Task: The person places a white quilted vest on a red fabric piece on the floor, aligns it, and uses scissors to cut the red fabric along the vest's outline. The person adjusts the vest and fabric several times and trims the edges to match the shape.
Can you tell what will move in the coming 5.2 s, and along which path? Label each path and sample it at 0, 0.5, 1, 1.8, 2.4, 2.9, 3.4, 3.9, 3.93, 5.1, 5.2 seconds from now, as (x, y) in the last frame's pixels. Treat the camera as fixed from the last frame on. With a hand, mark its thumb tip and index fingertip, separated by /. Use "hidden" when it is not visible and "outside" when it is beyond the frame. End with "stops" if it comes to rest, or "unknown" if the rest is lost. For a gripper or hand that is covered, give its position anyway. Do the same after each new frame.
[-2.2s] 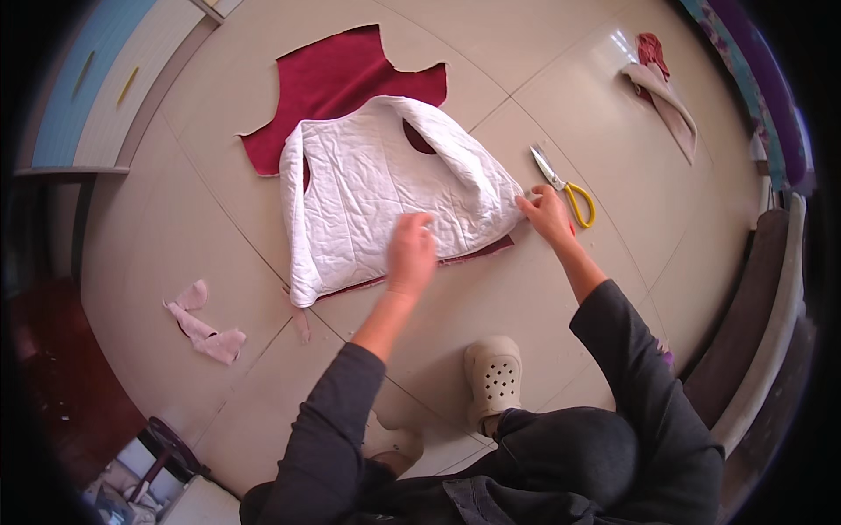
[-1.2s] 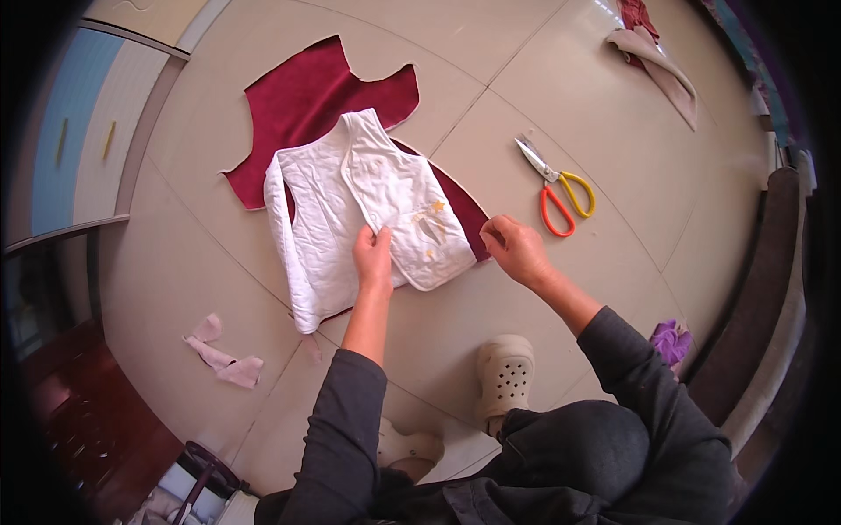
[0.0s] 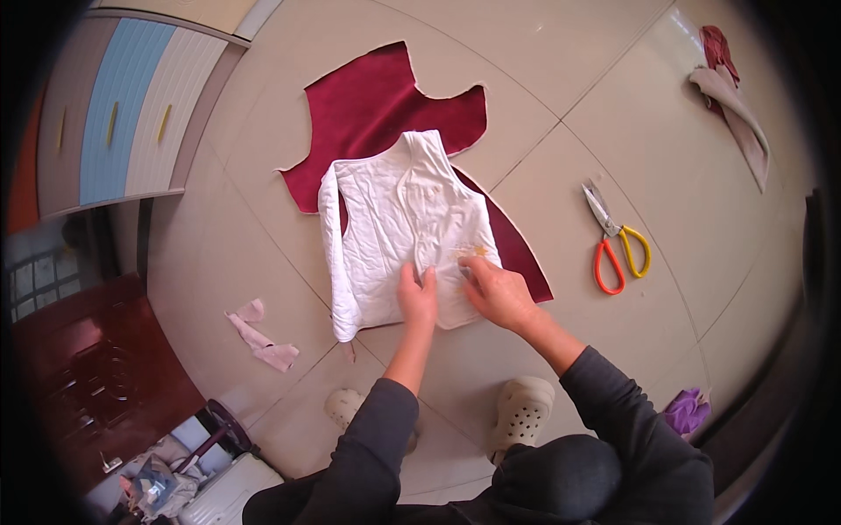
white quilted vest: (405, 234) (403, 238) (398, 239) (416, 230) (416, 230) (418, 229) (416, 229) (416, 229) (416, 230) (422, 277) (422, 277)
dark red cut fabric piece: (378, 121) (378, 121) (378, 121) (378, 121) (378, 121) (380, 115) (378, 115) (376, 116) (376, 116) (380, 160) (380, 160)
left hand: (428, 267)/(420, 264) (336, 299)/(345, 306) (372, 321)/(357, 312) (439, 314)/(433, 297) (441, 308)/(432, 292) (443, 306)/(433, 291) (443, 306)/(434, 291) (441, 305)/(434, 291) (441, 305)/(434, 291) (416, 304)/(415, 293) (363, 247)/(364, 243)
right hand: (471, 286)/(469, 268) (464, 281)/(463, 273) (464, 278)/(466, 273) (461, 276)/(464, 273) (451, 307)/(454, 294) (457, 314)/(455, 296) (461, 309)/(458, 297) (461, 309)/(457, 297) (461, 309)/(457, 297) (509, 253)/(516, 249) (511, 208)/(518, 200)

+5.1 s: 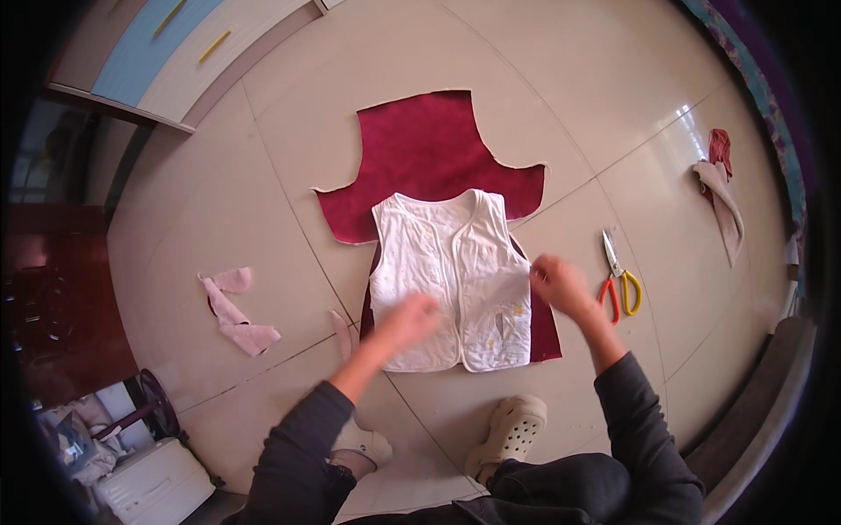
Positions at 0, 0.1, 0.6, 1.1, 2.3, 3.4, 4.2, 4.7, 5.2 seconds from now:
left hand: (428, 310)/(427, 300) (386, 242)/(386, 238) (345, 188)/(339, 189) (470, 240)/(457, 232) (384, 218)/(380, 201) (379, 214)/(374, 212) (388, 278)/(386, 276) (403, 280)/(396, 282) (400, 277)/(386, 275)
right hand: (531, 276)/(535, 274) (540, 237)/(546, 232) (529, 185)/(540, 178) (529, 228)/(530, 228) (486, 251)/(481, 233) (484, 197)/(485, 183) (450, 233)/(453, 226) (450, 230)/(456, 223) (438, 231)/(445, 212)

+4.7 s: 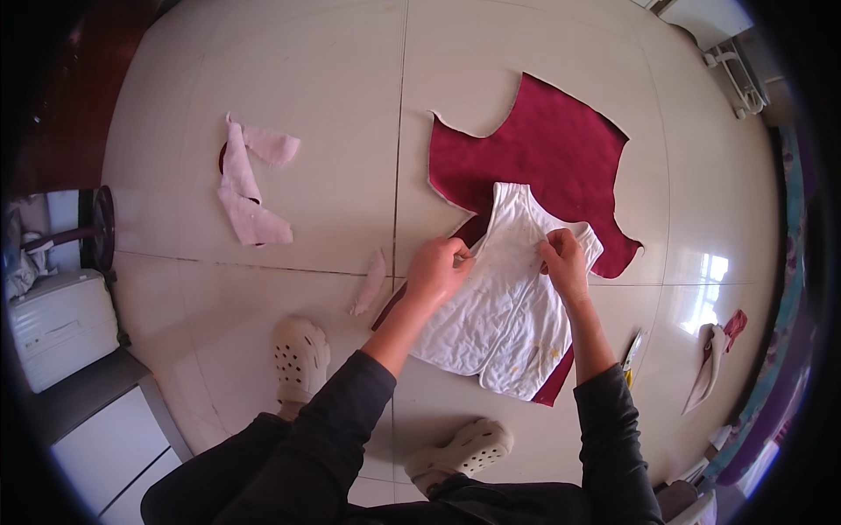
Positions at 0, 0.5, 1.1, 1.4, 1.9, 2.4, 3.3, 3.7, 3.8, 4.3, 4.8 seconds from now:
white quilted vest: (510, 291) (504, 293) (510, 295) (499, 289) (480, 279) (459, 266) (517, 301) (509, 300) (510, 299) (506, 299) (518, 302)
left hand: (469, 262)/(460, 258) (465, 254)/(452, 243) (458, 256)/(449, 241) (440, 271)/(427, 250) (403, 299)/(396, 274) (389, 284)/(385, 258) (543, 304)/(568, 260) (547, 248)/(555, 236) (545, 249)/(554, 238) (542, 255)/(555, 249) (544, 259)/(555, 246)
right hand: (538, 244)/(545, 240) (532, 238)/(547, 226) (514, 195)/(522, 183) (559, 259)/(566, 246) (574, 363)/(578, 359) (539, 376)/(549, 373) (540, 376)/(546, 376) (541, 377)/(548, 378) (541, 377)/(548, 378) (541, 377)/(548, 378) (555, 375)/(558, 373)

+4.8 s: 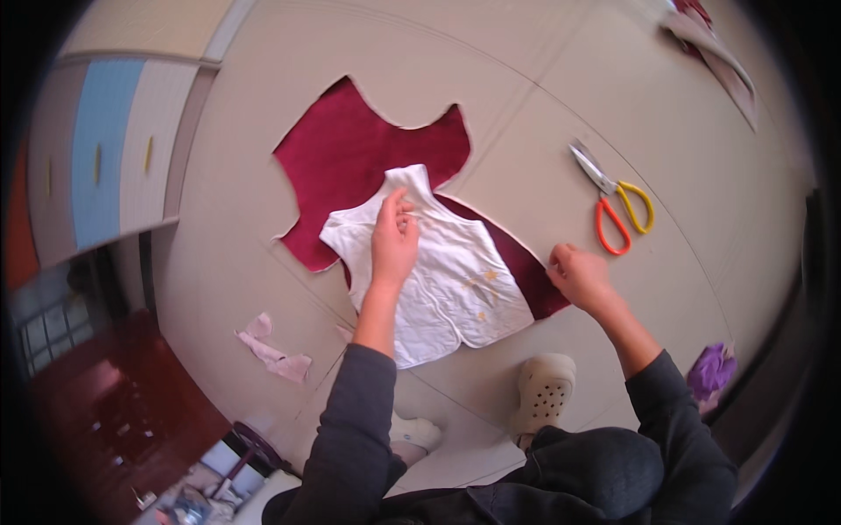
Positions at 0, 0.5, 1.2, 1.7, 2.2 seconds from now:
white quilted vest: (427, 269) (419, 268) (408, 273) stops
left hand: (408, 222)/(405, 203) (378, 298)/(365, 294) (389, 312)/(379, 310) (404, 334)/(404, 334) (401, 337)/(396, 335)
right hand: (553, 269)/(555, 264) (468, 217)/(461, 200) (368, 204)/(361, 191) stops

